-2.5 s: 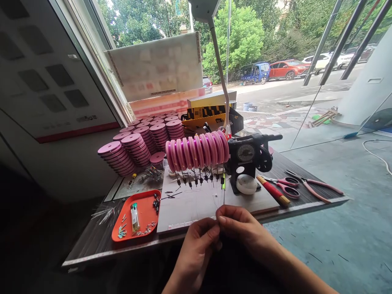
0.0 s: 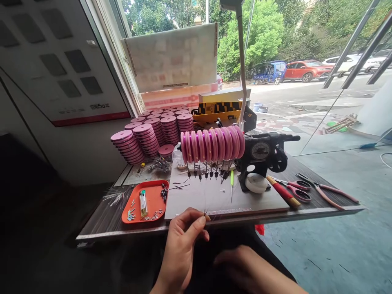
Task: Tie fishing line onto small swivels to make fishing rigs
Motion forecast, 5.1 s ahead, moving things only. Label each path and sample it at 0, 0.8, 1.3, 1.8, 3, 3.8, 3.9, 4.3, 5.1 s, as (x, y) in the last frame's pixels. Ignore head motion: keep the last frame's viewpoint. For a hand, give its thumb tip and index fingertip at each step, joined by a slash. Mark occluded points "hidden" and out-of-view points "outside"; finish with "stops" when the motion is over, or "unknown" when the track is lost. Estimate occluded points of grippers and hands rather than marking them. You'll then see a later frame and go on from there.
small swivel with fishing line: (206, 216) (225, 222) (223, 217) (222, 217) (216, 217) (236, 224) (240, 225) (242, 229) (229, 216)
left hand: (208, 217)/(207, 220) (226, 224)/(226, 226) (225, 220)/(227, 228) (226, 221)/(224, 228) (217, 215)/(220, 226) (237, 228)/(234, 228) (241, 229)/(236, 229) (241, 226)/(241, 231) (225, 224)/(238, 223)
right hand: (226, 271)/(214, 276) (234, 209)/(224, 195) (223, 218)/(224, 223) (224, 215)/(225, 222) (216, 209)/(216, 218) (264, 235)/(251, 236) (258, 247)/(246, 245) (246, 242)/(247, 255) (218, 207)/(221, 213)

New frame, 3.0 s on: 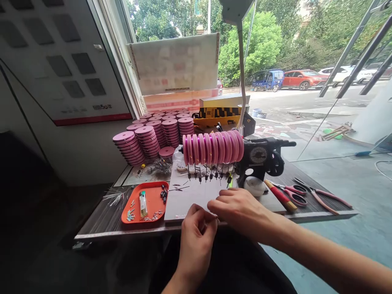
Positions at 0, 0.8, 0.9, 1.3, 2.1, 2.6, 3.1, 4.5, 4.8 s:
small swivel with fishing line: (216, 217) (235, 224) (239, 225) (240, 229) (228, 216) (240, 226) hidden (209, 212) (219, 216)
left hand: (216, 215)/(219, 226) (236, 228)/(233, 228) (239, 229)/(235, 229) (240, 227)/(239, 231) (224, 224)/(237, 223) (240, 229)/(234, 224) (222, 226)/(232, 231) (212, 221)/(220, 225) (219, 221)/(216, 222)
right hand: (215, 210)/(215, 218) (261, 233)/(249, 235) (256, 246)/(244, 245) (244, 242)/(245, 255) (218, 207)/(221, 213) (252, 246)/(238, 243) (232, 235)/(233, 248) (196, 197)/(199, 203) (225, 232)/(222, 235)

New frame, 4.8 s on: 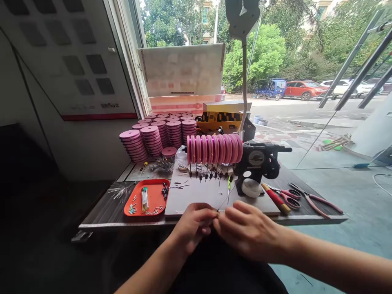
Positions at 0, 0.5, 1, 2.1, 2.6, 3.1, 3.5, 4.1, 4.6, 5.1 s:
small swivel with fishing line: (217, 212) (217, 213) (208, 206) (211, 210) (212, 209) (212, 208) (213, 210) (203, 208) (213, 211) (212, 211)
left hand: (217, 216)/(214, 217) (217, 217)/(213, 219) (210, 216)/(216, 219) (213, 214)/(215, 216) (210, 218)/(211, 215) (213, 212)/(211, 213) (213, 215)/(208, 217) (203, 213)/(211, 213) (213, 215)/(209, 218) (209, 217)/(209, 218)
right hand: (222, 224)/(219, 228) (222, 231)/(218, 235) (192, 195)/(194, 199) (205, 204)/(204, 207) (203, 215)/(204, 223) (215, 219)/(213, 222) (215, 229)/(211, 232) (195, 198)/(197, 204) (219, 228)/(215, 231) (206, 224)/(207, 231)

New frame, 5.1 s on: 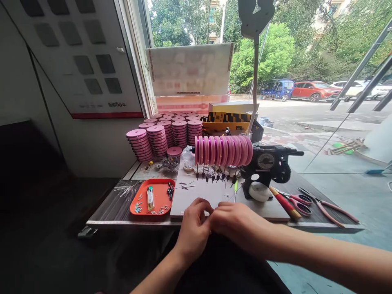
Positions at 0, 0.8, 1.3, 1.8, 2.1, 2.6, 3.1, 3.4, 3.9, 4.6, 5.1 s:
small swivel with fishing line: (221, 213) (220, 214) (234, 225) (239, 229) (241, 226) (240, 229) (240, 227) stops
left hand: (217, 218)/(217, 219) (220, 219)/(225, 223) (233, 228)/(230, 224) (240, 229)/(237, 231) (238, 229)/(240, 235) (238, 231)/(239, 233) (240, 229)/(237, 232) (239, 228)/(237, 232) (239, 229)/(237, 232) (239, 227)/(237, 232) (230, 243)/(237, 232)
right hand: (215, 225)/(215, 233) (216, 204)/(213, 204) (245, 240)/(236, 241) (242, 234)/(244, 244) (252, 233)/(257, 246) (257, 231)/(266, 240) (254, 232)/(262, 239) (253, 233)/(261, 240) (252, 232)/(257, 238) (243, 223)/(245, 231) (239, 219)/(242, 229)

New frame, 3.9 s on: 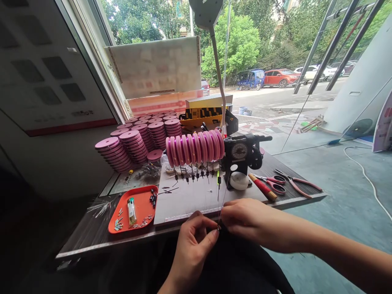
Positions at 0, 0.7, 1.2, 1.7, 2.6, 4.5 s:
small swivel with fishing line: (219, 226) (218, 225) (218, 226) (216, 228) (220, 227) (169, 193)
left hand: (219, 230)/(218, 232) (219, 227)/(218, 232) (213, 245)/(218, 232) (217, 240)/(219, 234) (222, 228)/(218, 229) (176, 201)/(171, 208)
right hand: (231, 229)/(236, 235) (222, 222)/(225, 229) (217, 219)/(221, 229) (215, 224)/(217, 233) (235, 201)/(239, 212) (158, 206)/(158, 200)

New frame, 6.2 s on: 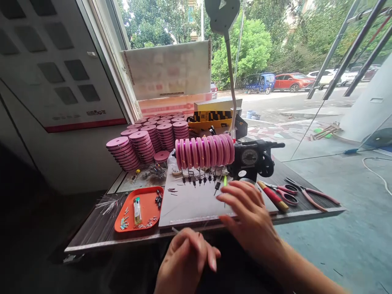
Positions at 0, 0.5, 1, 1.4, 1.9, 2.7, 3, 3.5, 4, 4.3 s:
small swivel with fishing line: (199, 234) (204, 235) (208, 236) (211, 239) (215, 242) (211, 236) (211, 225) (211, 207) (214, 217) hidden
pink-handled pliers: (307, 192) (307, 192) (314, 184) (248, 238) (242, 241) (315, 195) (315, 195) (315, 195) (315, 195) hidden
red and gold cylindrical tool: (273, 197) (273, 197) (273, 197) (273, 197) (273, 197) (280, 186) (224, 209) (217, 199) (269, 194) (269, 193)
thin silvery pin: (176, 231) hidden hidden hidden (211, 268) (222, 275) (227, 279) (213, 253) (202, 234) (197, 225)
right hand: (217, 221)/(220, 223) (267, 203)/(266, 218) (307, 188)/(310, 190) (250, 241)/(243, 243) (251, 249)/(246, 240) (284, 196)/(276, 194) (231, 209)/(219, 209) (207, 190)/(218, 201) (263, 194)/(260, 187) (285, 187)/(281, 190)

